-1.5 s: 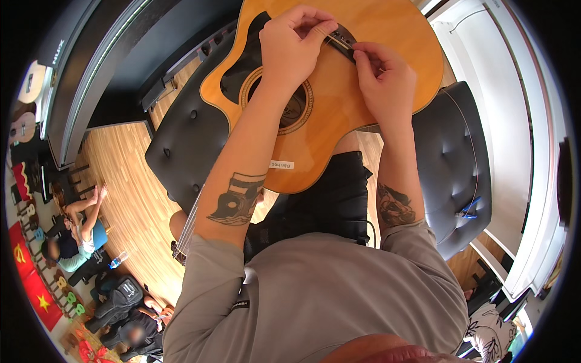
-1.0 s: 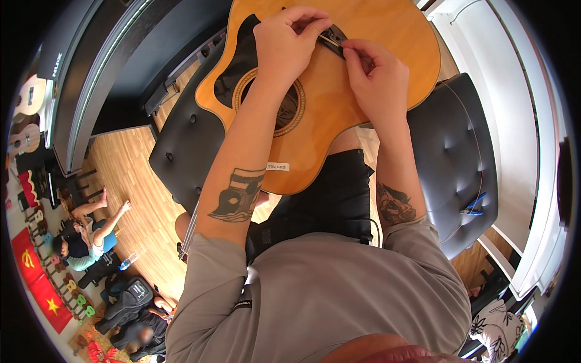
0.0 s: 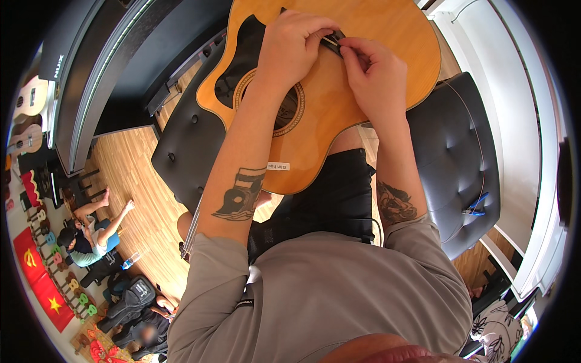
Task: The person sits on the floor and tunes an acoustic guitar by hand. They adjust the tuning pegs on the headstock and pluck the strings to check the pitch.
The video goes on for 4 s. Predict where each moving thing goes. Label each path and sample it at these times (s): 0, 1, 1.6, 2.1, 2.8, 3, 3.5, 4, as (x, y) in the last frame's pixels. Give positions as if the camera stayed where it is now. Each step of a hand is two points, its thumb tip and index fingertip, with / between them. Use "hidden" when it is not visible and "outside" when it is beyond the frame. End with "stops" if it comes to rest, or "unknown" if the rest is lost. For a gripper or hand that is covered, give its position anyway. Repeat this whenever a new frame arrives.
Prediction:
thin metal guitar string: (341, 47) (333, 69) (300, 107) (287, 90) (301, 91) (296, 84) (295, 71) (280, 87)
left hand: (323, 27)/(334, 23) (318, 34)/(330, 29) (315, 31)/(331, 28) (322, 35)/(331, 26) (322, 39)/(320, 21) (313, 45)/(311, 26) (306, 54)/(298, 51) (283, 88)/(274, 89)
right hand: (347, 47)/(344, 44) (333, 74)/(336, 65) (301, 121)/(303, 101) (288, 99)/(285, 69) (306, 99)/(309, 85) (342, 48)/(339, 31) (348, 47)/(337, 31) (351, 56)/(346, 29)

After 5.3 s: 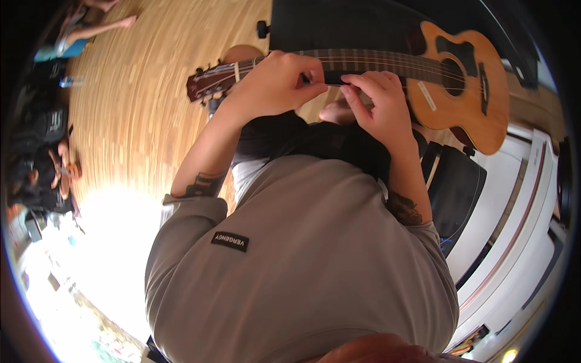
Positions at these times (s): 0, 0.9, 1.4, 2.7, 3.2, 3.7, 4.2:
thin metal guitar string: (338, 85) (250, 96) (245, 90) (248, 84) (267, 89) (270, 85) (276, 83)
left hand: (322, 89)/(315, 84) (219, 110)/(217, 105) (212, 111)/(209, 103) (198, 107)/(203, 102) (200, 99)/(206, 96) (200, 94)/(204, 93) (208, 88)/(212, 89)
right hand: (345, 91)/(350, 80) (253, 98)/(260, 93) (243, 91)/(251, 88) (248, 84)/(257, 85) (233, 99)/(234, 94) (238, 89)/(234, 87) (229, 96)/(223, 93)

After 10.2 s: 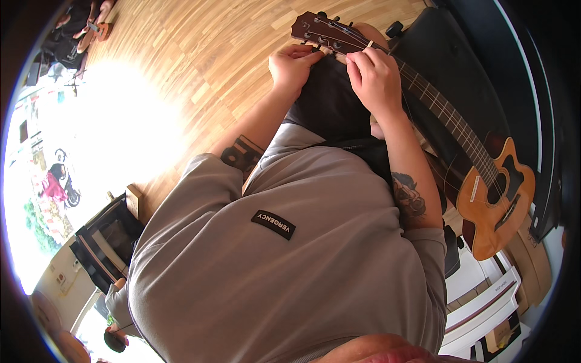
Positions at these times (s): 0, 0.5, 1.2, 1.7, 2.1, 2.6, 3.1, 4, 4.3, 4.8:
thin metal guitar string: (407, 109) (407, 108) (408, 109) (410, 109) (435, 110) (441, 114) stops
right hand: (348, 59)/(353, 62) (349, 60)/(353, 62) (348, 59)/(353, 62) (349, 61)/(353, 62) (363, 63)/(367, 69) (368, 67)/(373, 73) stops

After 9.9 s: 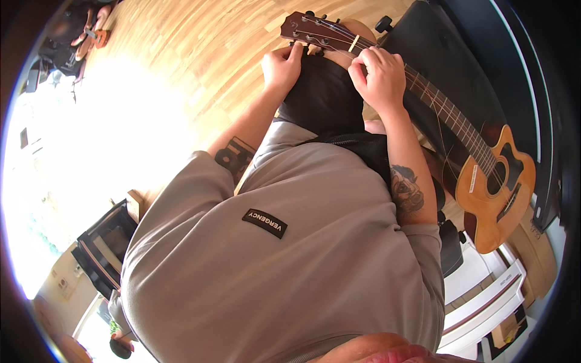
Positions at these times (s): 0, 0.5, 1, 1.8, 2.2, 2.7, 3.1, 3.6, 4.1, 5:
right hand: (354, 61)/(362, 66) (353, 60)/(361, 67) (353, 60)/(361, 67) (356, 59)/(363, 64) (356, 60)/(363, 65) (355, 51)/(370, 65) stops

